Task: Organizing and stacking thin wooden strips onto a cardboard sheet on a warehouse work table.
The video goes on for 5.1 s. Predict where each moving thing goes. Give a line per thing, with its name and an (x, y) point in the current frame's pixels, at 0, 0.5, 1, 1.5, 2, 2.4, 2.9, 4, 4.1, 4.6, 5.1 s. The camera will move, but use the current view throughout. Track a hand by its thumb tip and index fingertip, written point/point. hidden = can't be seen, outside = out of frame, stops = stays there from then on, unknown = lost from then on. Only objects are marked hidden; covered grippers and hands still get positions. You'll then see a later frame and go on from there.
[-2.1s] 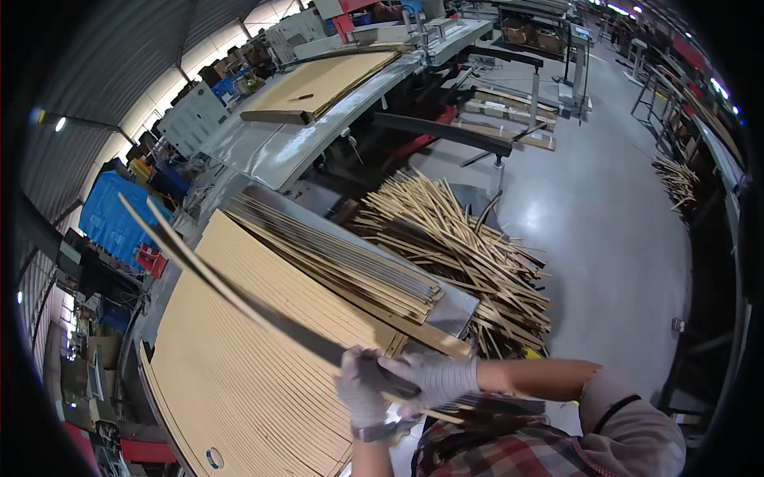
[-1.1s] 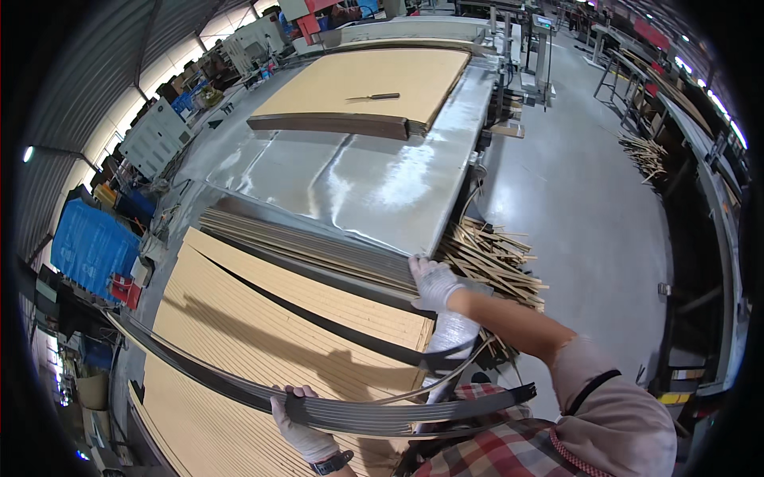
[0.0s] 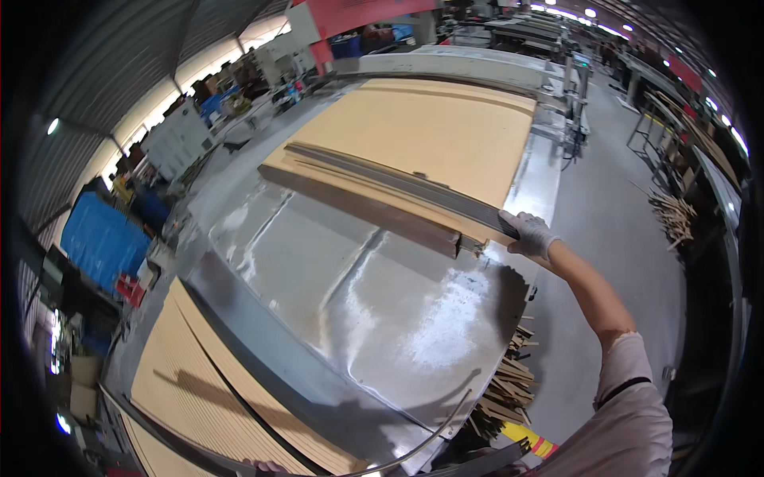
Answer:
bundle of thin grey-edged strips: (239, 469) (225, 458) (202, 471) (197, 467) (197, 464) (200, 461) (205, 463) (185, 453) (184, 454) (177, 453) (188, 472)
bundle of long tan and grey strips: (406, 186) (188, 340) stops
left hand: (233, 465)/(245, 457) (197, 448)/(208, 438) (199, 471)/(212, 462) outside outside/(214, 459) outside/(213, 456) outside/(212, 458) outside/(212, 458) outside/(212, 459) outside/(211, 460) outside
right hand: (513, 249)/(503, 213) (292, 474)/(291, 453) outside/(235, 476) outside outside outside outside outside outside outside/(227, 476) outside

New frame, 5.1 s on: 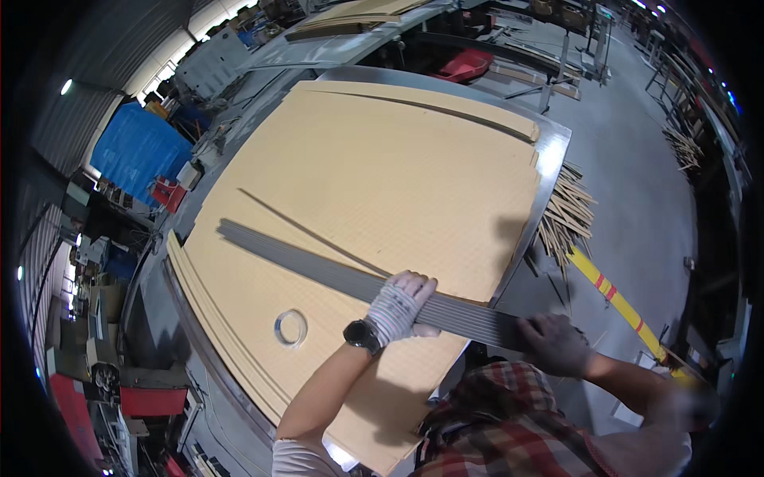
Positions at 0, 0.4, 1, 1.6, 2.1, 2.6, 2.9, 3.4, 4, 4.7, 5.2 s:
bundle of thin grey-edged strips: (370, 290) (379, 309) (345, 401) (411, 446) (341, 393) (310, 377) (310, 376) (324, 371) (332, 398) (334, 403) (319, 392)
wide stack of tan strips: (251, 334) (251, 334) (296, 366) (290, 367) (307, 377) (297, 383) (295, 385) (305, 369) (303, 388) (300, 379) (302, 374)
left hand: (440, 333)/(437, 282) (468, 405)/(462, 373) (384, 440)/(389, 433) (369, 449)/(381, 436) (392, 452)/(364, 440) (371, 431)/(339, 418) (370, 432)/(340, 421) (373, 431)/(344, 419) (397, 460)/(398, 446) (367, 457)/(393, 440) (449, 447)/(443, 431)
right hand: (522, 360)/(519, 322) (492, 396)/(499, 359) outside outside (447, 460)/(443, 448) (438, 460)/(437, 446) (441, 458)/(440, 449) (464, 445)/(453, 441) (446, 452)/(443, 443) (433, 446)/(422, 436) (430, 461)/(432, 443)

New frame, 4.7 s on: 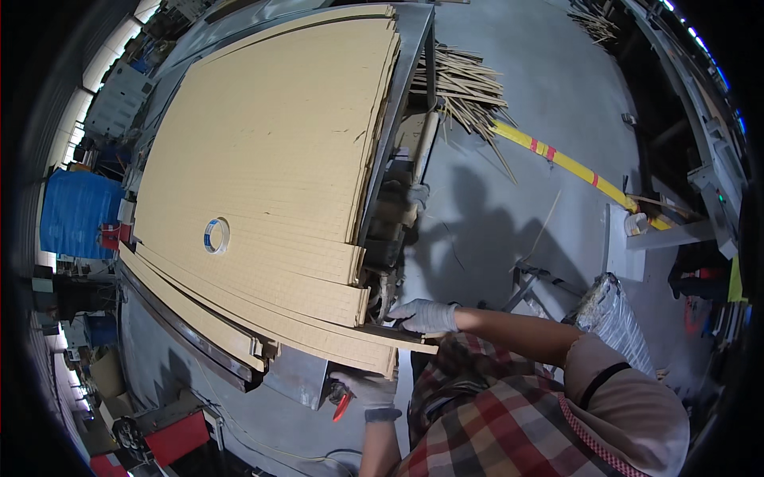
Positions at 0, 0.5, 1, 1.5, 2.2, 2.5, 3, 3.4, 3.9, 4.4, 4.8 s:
bundle of thin grey-edged strips: (281, 312) (260, 302) (286, 311) (286, 308) (269, 313) (242, 320) (265, 331) (280, 351) (275, 329) (269, 327) (285, 316)
wide stack of tan strips: (257, 316) (256, 310) (263, 318) (261, 314) (261, 330) (236, 334) (257, 343) (272, 364) (268, 344) (264, 341) (279, 331)
left hand: (339, 366)/(362, 340) (430, 334)/(417, 320) (402, 329)/(407, 320) (369, 360)/(375, 340) (417, 375)/(395, 361) (348, 366)/(340, 352) (348, 353)/(372, 328) (344, 343)/(357, 328) (277, 365)/(291, 332) (311, 357)/(320, 341) (339, 350)/(343, 333)
right hand: (402, 329)/(387, 322) (405, 346)/(397, 322) (453, 346)/(450, 328) (451, 349)/(438, 333) (415, 357)/(404, 341) (352, 351)/(351, 333) (375, 397)/(375, 349) (414, 424)/(410, 381) (394, 385)/(385, 354) (409, 397)/(399, 352) (388, 358)/(385, 322)

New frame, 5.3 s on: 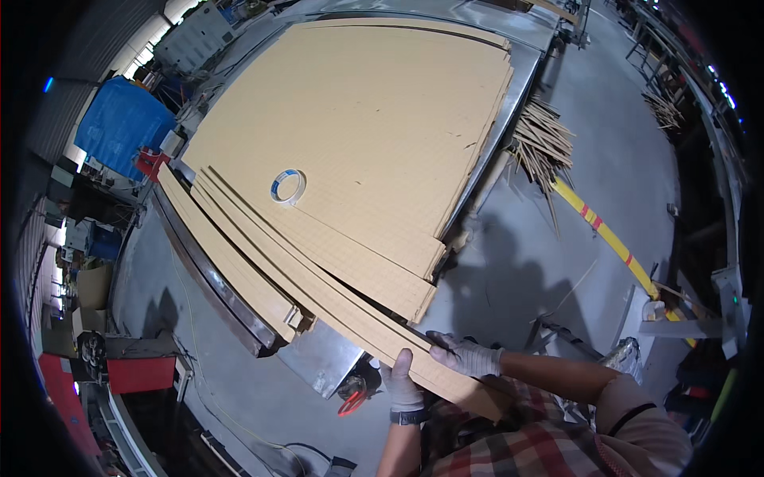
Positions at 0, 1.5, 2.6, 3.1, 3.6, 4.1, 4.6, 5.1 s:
bundle of thin grey-edged strips: (334, 298) (339, 298) (310, 244) (312, 254) hidden hidden hidden hidden
wide stack of tan strips: (325, 310) (328, 309) (308, 255) (309, 265) (312, 261) (301, 262) (304, 264) (266, 232)
left hand: (403, 354)/(395, 338) (419, 361)/(405, 345) (341, 281)/(315, 282) (349, 307)/(326, 307) (356, 290)/(324, 290) (361, 296)/(319, 291) (363, 304)/(333, 293) (326, 340)/(303, 326)
right hand: (430, 352)/(423, 338) (430, 367)/(420, 337) (403, 329)/(402, 318) (422, 342)/(414, 321) (451, 364)/(445, 343) (431, 338)/(430, 330) (479, 309)/(462, 323) (410, 303)/(391, 297)

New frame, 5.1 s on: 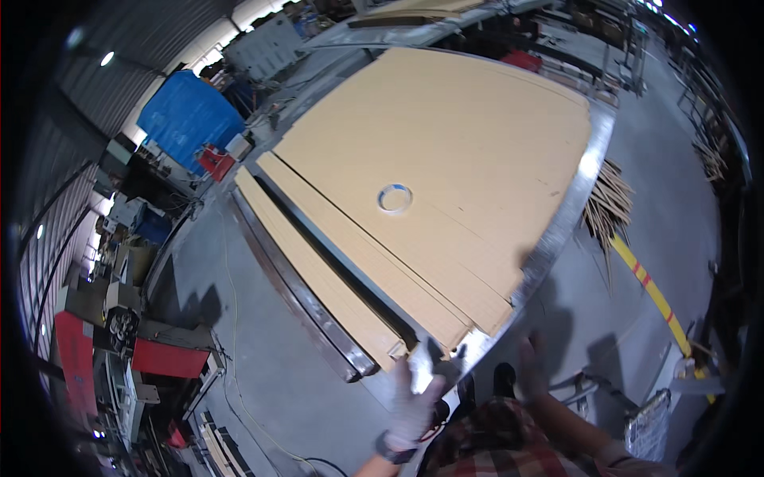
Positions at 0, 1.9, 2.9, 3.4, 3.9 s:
stack of tan strips with uneven ends: (313, 272) (403, 332) (405, 330) (379, 315) (331, 278)
left hand: (431, 370)/(402, 354) (467, 395)/(448, 396) (460, 395)/(461, 386) (461, 419)/(429, 401) (428, 411)/(406, 380)
right hand: (516, 344)/(498, 337) (495, 390)/(481, 376) (559, 390)/(555, 388) (488, 361)/(458, 369) (373, 325)/(378, 287)

